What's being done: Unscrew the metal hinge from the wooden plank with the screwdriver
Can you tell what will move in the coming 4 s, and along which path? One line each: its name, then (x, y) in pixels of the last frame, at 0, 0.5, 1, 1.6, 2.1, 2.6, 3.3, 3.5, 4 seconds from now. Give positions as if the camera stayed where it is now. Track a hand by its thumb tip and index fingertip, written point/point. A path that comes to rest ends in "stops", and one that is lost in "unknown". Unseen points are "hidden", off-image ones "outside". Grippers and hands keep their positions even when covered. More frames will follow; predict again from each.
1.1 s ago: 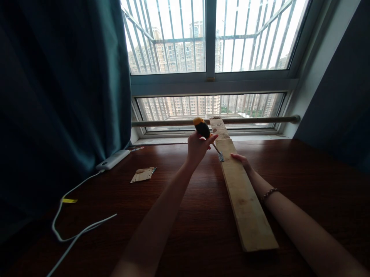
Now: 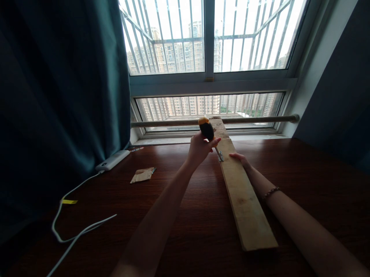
black and yellow screwdriver: (210, 138) (210, 138) (211, 139) (212, 140) (210, 138) (213, 139) (206, 168) (209, 171) (210, 171)
left hand: (222, 139)/(216, 140) (221, 137)/(216, 139) (221, 140)/(216, 139) (224, 144)/(217, 143) (222, 141)/(216, 140) (222, 142)/(214, 142) (211, 157)/(209, 160) (213, 158)/(211, 164) (213, 158)/(212, 164)
right hand: (230, 155)/(222, 157) (230, 155)/(222, 156) (230, 155)/(222, 156) (230, 155)/(222, 158) (230, 155)/(222, 158) (230, 155)/(222, 159) (230, 155)/(226, 159) (233, 150)/(234, 149) (222, 161)/(223, 158)

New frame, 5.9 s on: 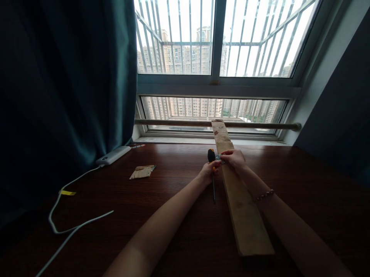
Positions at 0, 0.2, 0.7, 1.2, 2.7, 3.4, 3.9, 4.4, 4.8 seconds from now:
black and yellow screwdriver: hidden hidden (213, 169) (213, 168) (211, 163) (191, 184) (149, 197) (127, 193) (125, 191)
small metal hinge: (219, 158) (219, 158) (219, 157) (220, 157) (218, 155) (203, 175) (156, 188) (138, 171) (141, 172)
right hand: (221, 156)/(221, 154) (222, 156)/(221, 154) (221, 156)/(222, 154) (221, 155)/(222, 153) (227, 146)/(229, 145) (206, 168)/(211, 171) (161, 192)/(165, 195) (141, 172)/(141, 174) (143, 173)/(144, 175)

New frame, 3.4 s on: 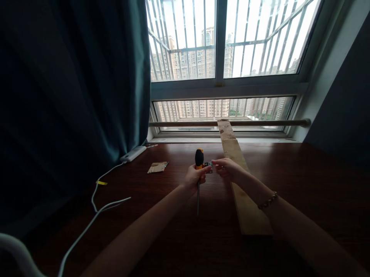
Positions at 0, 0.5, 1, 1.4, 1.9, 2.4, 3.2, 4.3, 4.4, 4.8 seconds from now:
black and yellow screwdriver: (199, 175) (162, 186) (144, 183) (143, 182) (143, 183) (143, 183) stops
small metal hinge: (208, 165) (172, 176) (156, 165) stops
left hand: (212, 167)/(206, 166) (177, 177)/(173, 178) (149, 170)/(148, 171) (148, 170)/(147, 172) (148, 170)/(147, 172) (150, 171)/(148, 172) (151, 171)/(150, 172) (152, 172)/(150, 173) (152, 172)/(150, 173) (151, 169)/(150, 170)
right hand: (211, 161)/(216, 164) (174, 182)/(178, 184) (156, 167)/(156, 168) (158, 168)/(158, 169) (161, 166)/(161, 168) (166, 169)/(168, 165) (171, 161)/(171, 159) (172, 166)/(169, 161) stops

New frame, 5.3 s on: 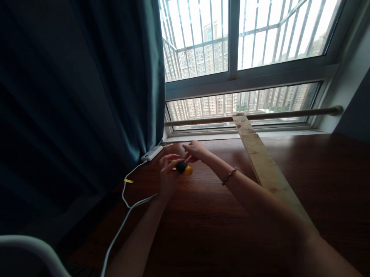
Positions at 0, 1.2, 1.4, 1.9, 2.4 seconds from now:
black and yellow screwdriver: (179, 165) (191, 169) stops
left hand: (185, 167)/(182, 162) (194, 170)/(192, 168) (194, 170)/(191, 170) (192, 171)/(188, 167) (220, 171)/(217, 166)

